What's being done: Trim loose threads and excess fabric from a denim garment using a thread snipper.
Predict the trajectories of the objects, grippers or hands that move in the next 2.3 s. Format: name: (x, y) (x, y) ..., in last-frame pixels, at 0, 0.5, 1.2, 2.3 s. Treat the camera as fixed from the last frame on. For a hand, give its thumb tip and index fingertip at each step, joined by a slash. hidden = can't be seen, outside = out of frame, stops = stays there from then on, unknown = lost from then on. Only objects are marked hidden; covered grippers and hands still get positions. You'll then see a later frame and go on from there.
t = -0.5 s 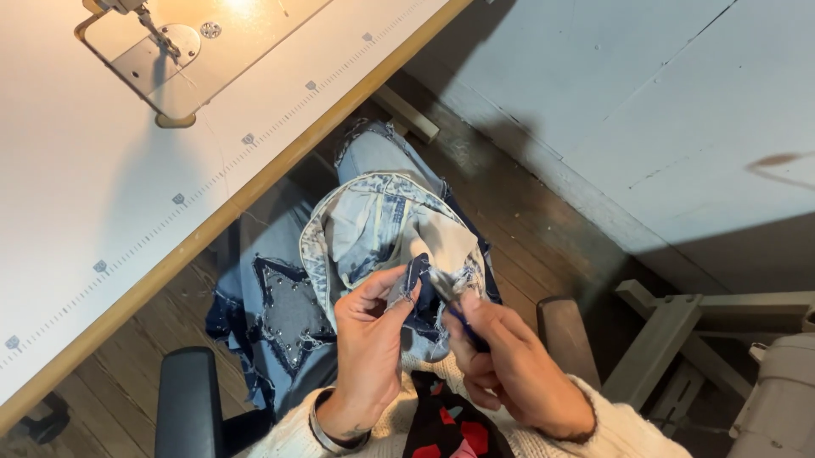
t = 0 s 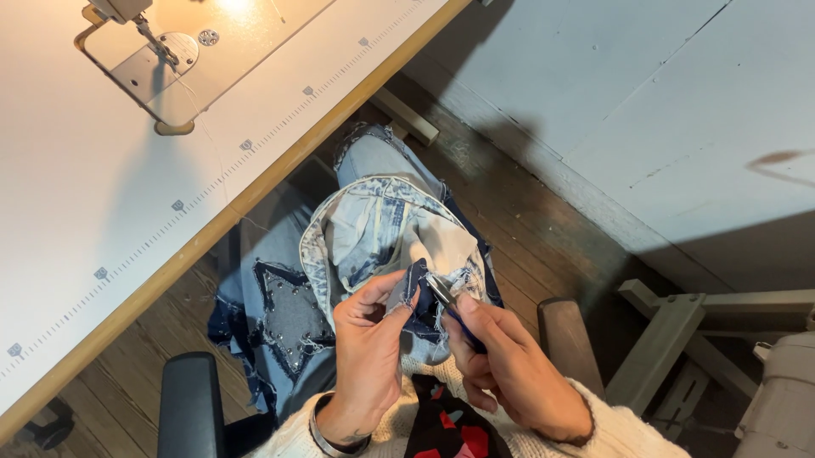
bleached denim garment: (392, 254) (389, 256) (391, 258) (365, 277)
dark-handled thread snipper: (453, 308) (456, 308) (525, 294) (461, 312)
left hand: (420, 298)/(420, 274) (422, 297)/(423, 276) (427, 302)/(424, 278) (401, 337)/(406, 353)
right hand: (470, 295)/(451, 342) (474, 303)/(455, 342) (554, 254)/(514, 276) (432, 339)/(438, 341)

